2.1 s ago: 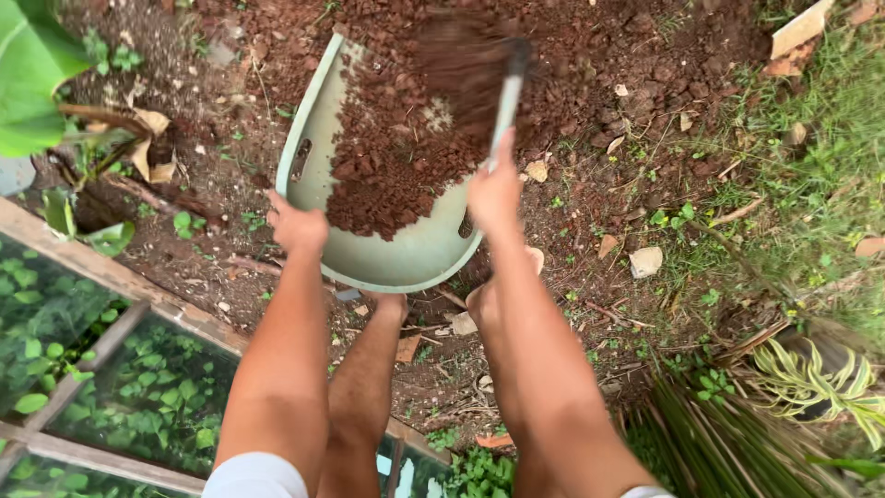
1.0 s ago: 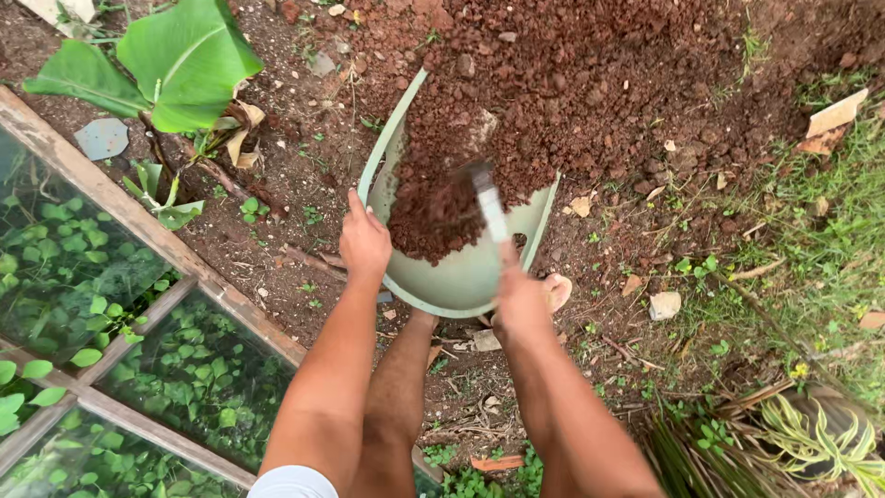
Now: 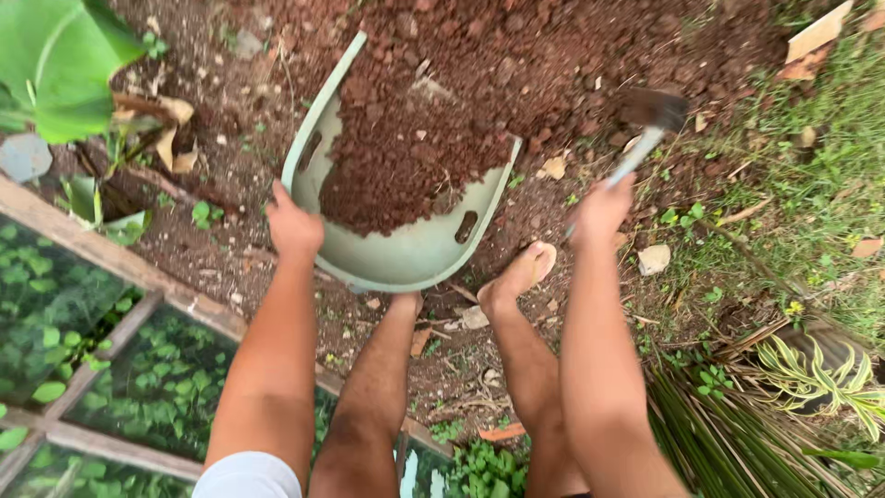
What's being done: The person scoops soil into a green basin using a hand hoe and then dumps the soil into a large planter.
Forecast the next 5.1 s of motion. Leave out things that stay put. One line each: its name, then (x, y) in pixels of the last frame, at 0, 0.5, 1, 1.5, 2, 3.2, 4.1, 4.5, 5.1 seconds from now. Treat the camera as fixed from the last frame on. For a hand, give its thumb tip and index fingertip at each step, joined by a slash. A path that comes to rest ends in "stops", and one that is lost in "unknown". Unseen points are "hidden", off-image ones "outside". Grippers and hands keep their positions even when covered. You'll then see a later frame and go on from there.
green plastic scoop basin: (398, 173) (392, 184) (400, 183) (395, 172) (378, 168) stops
hand hoe with silver handle: (636, 152) (478, 157) (527, 90) outside (470, 49) outside outside (465, 128) (618, 73)
left hand: (310, 213)/(271, 178) (315, 216)/(271, 191) (303, 183)/(294, 198) (294, 186)/(280, 195) (318, 183)/(281, 174) (420, 79)/(412, 69) (366, 162)/(361, 154) (363, 184)/(359, 173) (324, 173)/(320, 161)
right hand: (613, 175)/(606, 169) (477, 207)/(486, 184) (544, 172)/(552, 125) outside (506, 121)/(495, 51) outside outside (464, 177)/(484, 128) (595, 95)/(618, 82)

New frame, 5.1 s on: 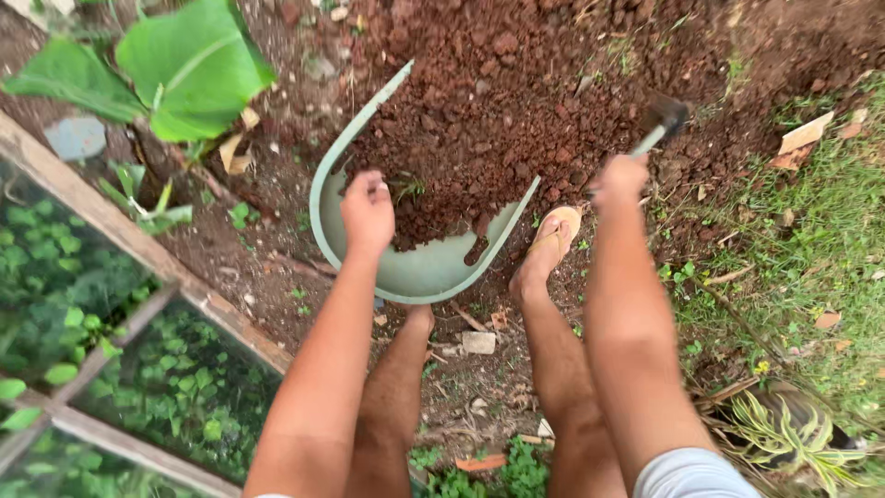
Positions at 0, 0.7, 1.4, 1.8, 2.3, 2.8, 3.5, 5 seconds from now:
green plastic scoop basin: (422, 194) (431, 191) (467, 246) (649, 298) hidden hidden hidden hidden
hand hoe with silver handle: (649, 141) (558, 197) (626, 204) outside hidden hidden hidden hidden
left hand: (381, 187)/(378, 175) (357, 152)/(337, 129) (380, 227)/(368, 217) (461, 374)/(439, 349) unknown
right hand: (628, 156)/(646, 148) (529, 230)/(534, 234) (572, 249)/(573, 238) outside unknown

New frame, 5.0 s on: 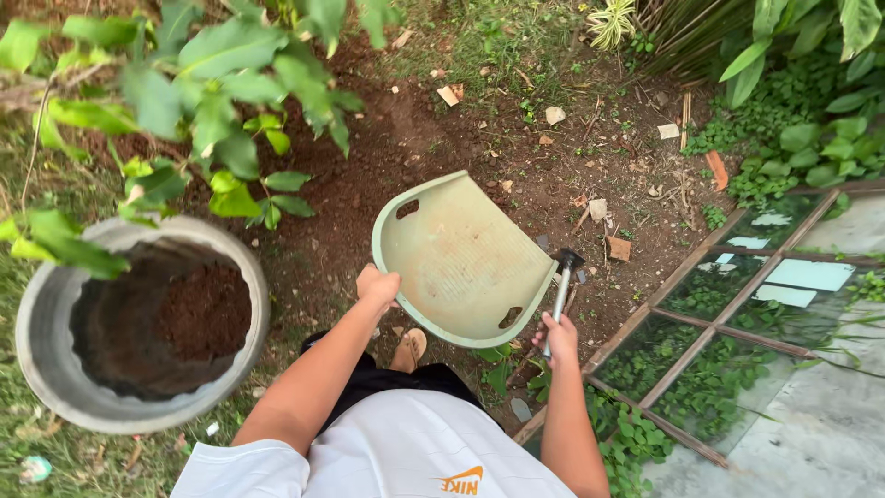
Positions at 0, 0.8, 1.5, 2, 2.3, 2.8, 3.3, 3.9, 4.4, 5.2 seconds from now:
green plastic scoop basin: (460, 260) (421, 140) (436, 183) (425, 263) (400, 311) (429, 332) (415, 306) stops
hand hoe with silver handle: (561, 296) (577, 173) (535, 112) (439, 159) (363, 193) (353, 191) (404, 258) (387, 191) (411, 270) (421, 272)
left hand: (395, 279)/(386, 275) (395, 159)/(376, 166) (457, 203)/(443, 214) (459, 283)/(456, 297) (442, 324)/(440, 334) (449, 364)/(448, 371) (419, 340)/(410, 356) (435, 335)/(427, 358) (437, 333)/(436, 346) (416, 278)/(413, 283)
right hand: (545, 313)/(544, 311) (567, 203)/(568, 203) (551, 121)/(550, 124) (463, 155)/(457, 153) (388, 179)/(373, 179) (370, 193)/(358, 184) (422, 256)/(411, 252) (399, 197)/(397, 190) (433, 267)/(418, 264) (429, 264)/(425, 268)

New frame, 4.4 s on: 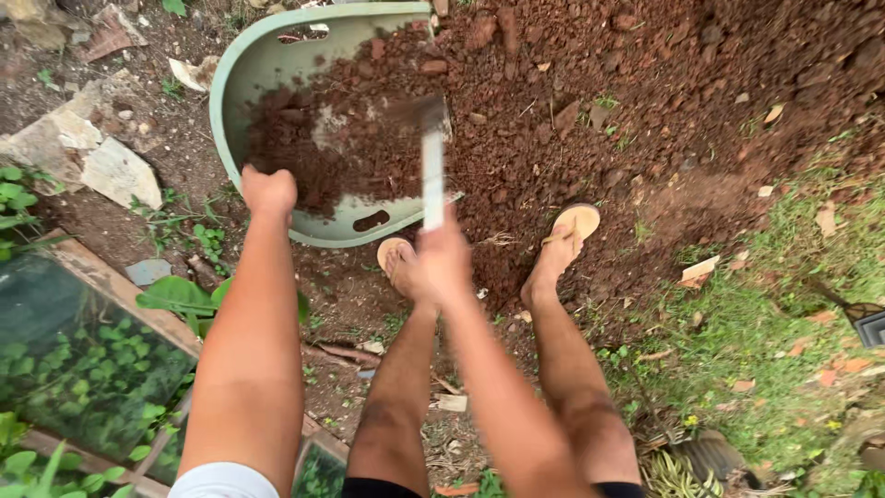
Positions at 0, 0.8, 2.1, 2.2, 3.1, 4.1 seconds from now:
hand hoe with silver handle: (433, 173) (422, 190) (603, 158) (554, 176) (533, 23) (460, 14)
left hand: (279, 177)/(251, 165) (411, 175)/(401, 162) (402, 186)/(398, 175) (390, 198)/(385, 186) (342, 159)/(339, 152) (354, 166)/(350, 157)
right hand: (429, 230)/(444, 192) (436, 219)/(428, 199) (569, 176)/(589, 166) (527, 200)/(556, 187) (501, 75)/(534, 37) (480, 75)/(482, 23)

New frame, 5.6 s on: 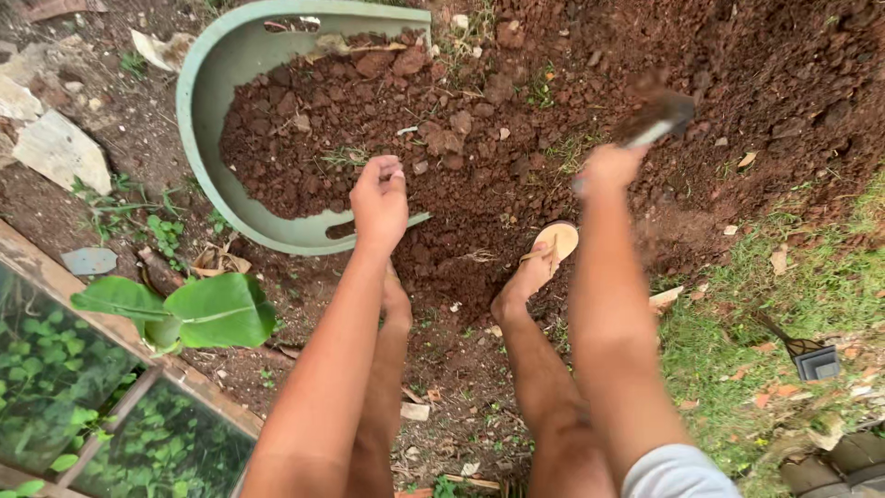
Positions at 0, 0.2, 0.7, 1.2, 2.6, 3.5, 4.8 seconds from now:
green plastic scoop basin: (307, 127) (307, 127) (307, 127) (307, 127) (307, 127) (307, 127) (328, 138)
hand hoe with silver handle: (643, 137) (516, 145) (568, 169) (521, 181) (563, 83) (540, 115) (442, 213)
left hand: (398, 173)/(396, 161) (404, 187)/(402, 175) (326, 199)/(322, 188) (328, 221)/(325, 210) (331, 172)/(326, 163) (293, 182)/(290, 174) (252, 55)/(250, 52)
right hand: (615, 144)/(639, 140) (480, 182)/(524, 157) (549, 214)/(564, 188) (503, 195)/(512, 195) (543, 144)/(578, 102) (512, 175)/(546, 137) (390, 236)/(394, 228)

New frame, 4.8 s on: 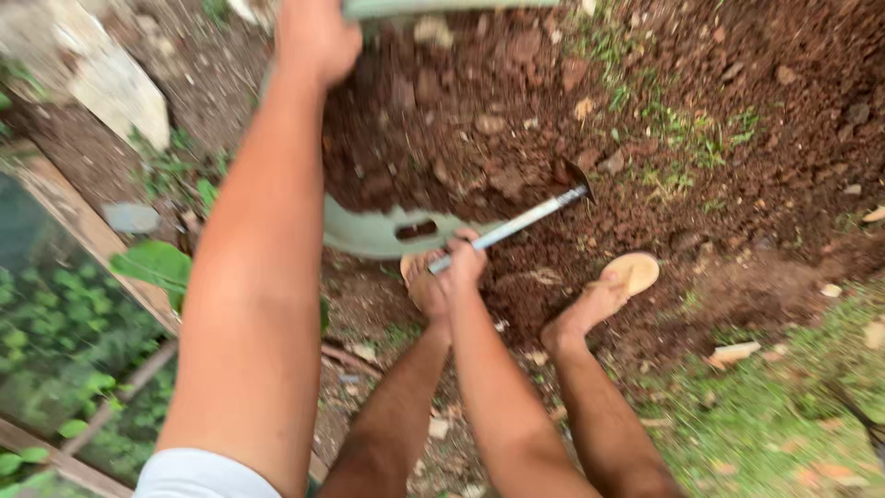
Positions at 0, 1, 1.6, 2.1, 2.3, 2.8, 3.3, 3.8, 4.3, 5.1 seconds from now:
green plastic scoop basin: (415, 122) hidden hidden hidden hidden hidden hidden hidden outside outside
hand hoe with silver handle: (514, 225) hidden hidden hidden hidden hidden outside outside outside outside

